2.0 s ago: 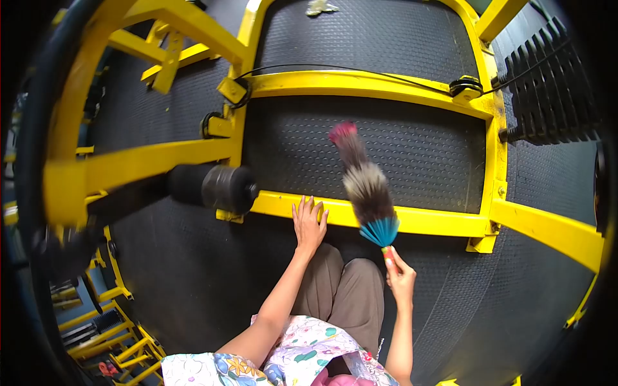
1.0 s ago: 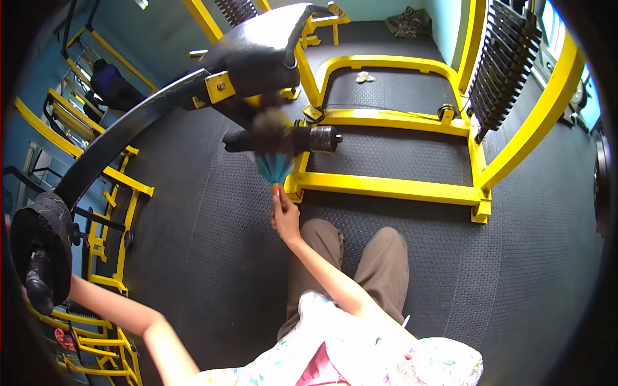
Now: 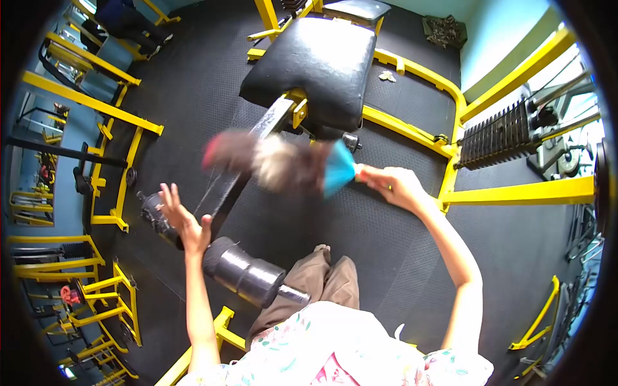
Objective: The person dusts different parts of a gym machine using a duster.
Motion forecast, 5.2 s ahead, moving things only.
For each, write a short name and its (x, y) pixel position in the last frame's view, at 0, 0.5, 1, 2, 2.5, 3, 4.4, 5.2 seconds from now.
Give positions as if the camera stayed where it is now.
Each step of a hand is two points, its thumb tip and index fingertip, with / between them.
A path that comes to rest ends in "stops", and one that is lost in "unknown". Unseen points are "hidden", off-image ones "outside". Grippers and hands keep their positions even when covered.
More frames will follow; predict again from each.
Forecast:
feather duster with blue collar: (295, 166) (263, 198) (254, 218) (270, 167) (291, 150) (299, 283) (209, 277) (152, 258)
left hand: (213, 217)/(171, 184) (206, 206)/(183, 185) (209, 204)/(182, 182) (218, 203)/(208, 191) (214, 204)/(206, 197) (202, 210)/(197, 199) (98, 377)/(117, 385) (48, 285)/(52, 280)
right hand: (371, 185)/(363, 172) (357, 208)/(343, 190) (344, 223)/(332, 208) (271, 225)/(264, 228) (287, 199)/(278, 210) (305, 367)/(317, 356) (201, 348)/(217, 347) (138, 301)/(151, 302)

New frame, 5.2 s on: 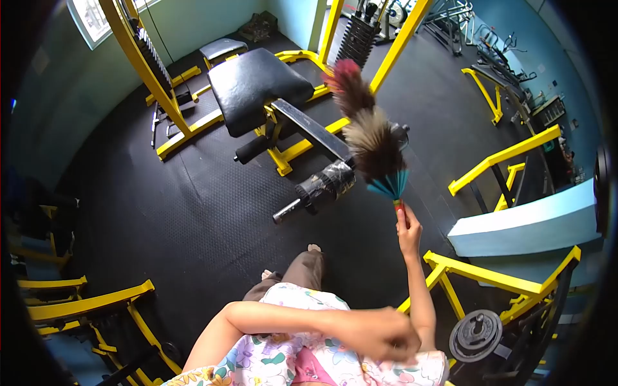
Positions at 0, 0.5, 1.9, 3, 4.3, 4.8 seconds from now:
feather duster with blue collar: (375, 147) (351, 189) (284, 222) (238, 94) (254, 47) (236, 43)
left hand: (413, 362)/(393, 360) (351, 306)/(351, 303) (279, 212)/(290, 205) (217, 107)/(226, 93) (217, 74)/(221, 59) (217, 76)/(220, 63)
right hand: (401, 211)/(400, 204) (378, 255)/(384, 247) (267, 288)/(275, 284) (211, 120)/(215, 128) (238, 62)/(239, 70) (220, 56)/(221, 66)

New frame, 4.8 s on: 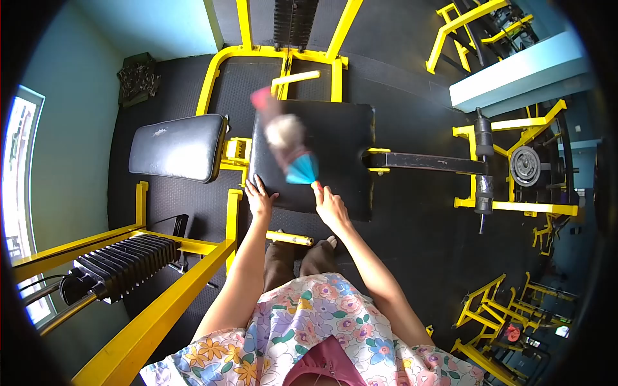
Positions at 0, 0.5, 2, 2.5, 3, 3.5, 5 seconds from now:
feather duster with blue collar: (289, 143) (344, 150) (416, 176) (391, 144) (380, 153) (395, 149) (346, 184)
right hand: (318, 188)/(326, 195) (355, 196)/(358, 200) (451, 181)/(453, 185) (406, 139)/(406, 136) (388, 152)/(388, 154) (411, 147)/(412, 148) (371, 231)/(372, 228)

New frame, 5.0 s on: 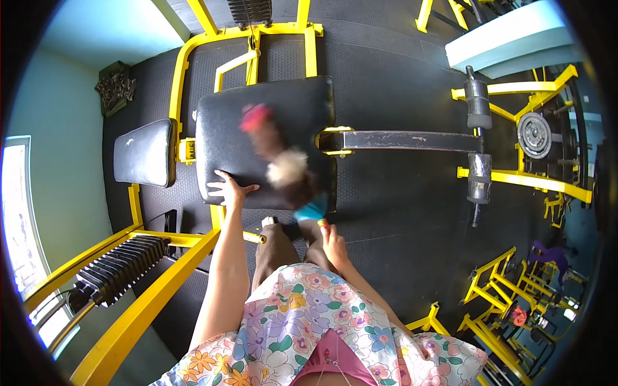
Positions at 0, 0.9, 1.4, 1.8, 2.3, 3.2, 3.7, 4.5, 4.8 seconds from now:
feather duster with blue collar: (292, 177) (286, 132) (265, 155) (283, 172) (318, 207) (307, 231) (308, 237) (270, 236) (273, 237)
left hand: (258, 187)/(215, 171) (218, 189)/(196, 181) (216, 190)/(193, 181) (217, 189)/(195, 181) (217, 188)/(199, 179) (215, 187)/(198, 178) (216, 186)/(205, 181) (225, 226)/(221, 222) (221, 228)/(225, 225)
right hand: (323, 230)/(328, 225) (286, 194)/(288, 197) (264, 209)/(263, 213) (284, 232)/(287, 228) (315, 264)/(316, 263) (309, 269)/(304, 270) (306, 273)/(304, 275) (300, 264)/(307, 264) (313, 264)/(321, 262)

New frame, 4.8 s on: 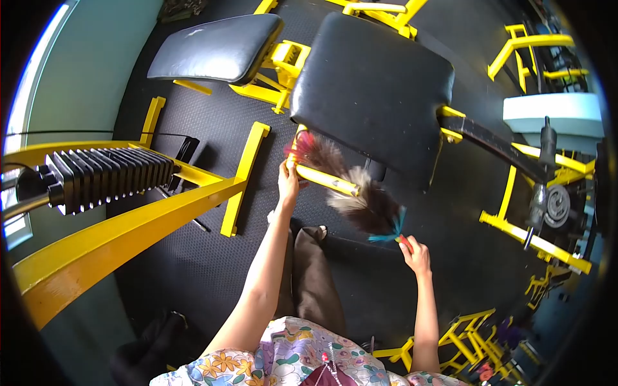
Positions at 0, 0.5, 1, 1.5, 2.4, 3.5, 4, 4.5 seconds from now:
feather duster with blue collar: (357, 197) (317, 166) (316, 162) (361, 227) (288, 80) (243, 48) (222, 9) (179, 29)
left hand: (292, 162)/(293, 161) (292, 164)/(291, 161) (286, 164)/(294, 164) (319, 189)/(321, 168) (238, 77)/(219, 63) (237, 86)/(235, 70) (240, 73)/(220, 57) (234, 70)/(216, 56)
right hand: (401, 243)/(408, 243) (375, 205)/(382, 204) (371, 204)/(378, 206) (376, 285)/(371, 288) (278, 153)/(270, 167) (291, 61)/(309, 68) (247, 16)/(264, 20) (198, 33)/(212, 35)

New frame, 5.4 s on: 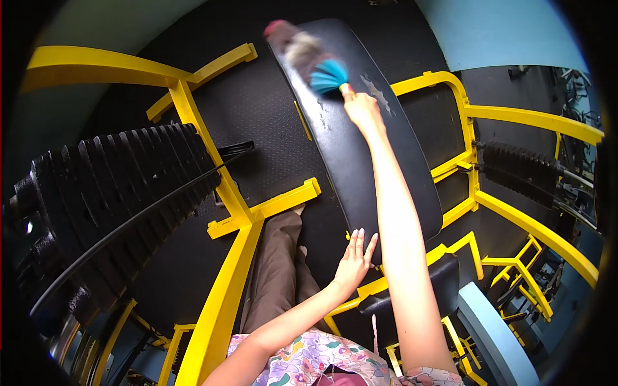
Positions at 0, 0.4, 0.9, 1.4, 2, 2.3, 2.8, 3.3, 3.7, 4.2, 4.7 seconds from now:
feather duster with blue collar: (311, 60) (339, 80) (409, 132) (388, 200) (424, 236) (442, 244) (459, 222) (414, 65) (472, 197) (453, 139) (479, 123)
left hand: (369, 263)/(374, 235) (372, 265)/(376, 235) (374, 267)/(380, 237) (370, 268)/(377, 240) (381, 262)/(373, 245) (371, 247)/(365, 231) (410, 181)/(395, 148) (404, 166)/(397, 135) (391, 161)/(391, 137) (407, 159)/(403, 134) (407, 158)/(405, 134)
right hand: (346, 85)/(357, 103) (371, 129)/(376, 141) (413, 190)/(412, 199) (412, 260)/(412, 259) (424, 291)/(421, 289) (441, 302)/(437, 308) (474, 278)/(472, 281) (414, 78)/(409, 89) (494, 232)/(484, 243) (466, 165)/(457, 176) (490, 140)/(488, 147)

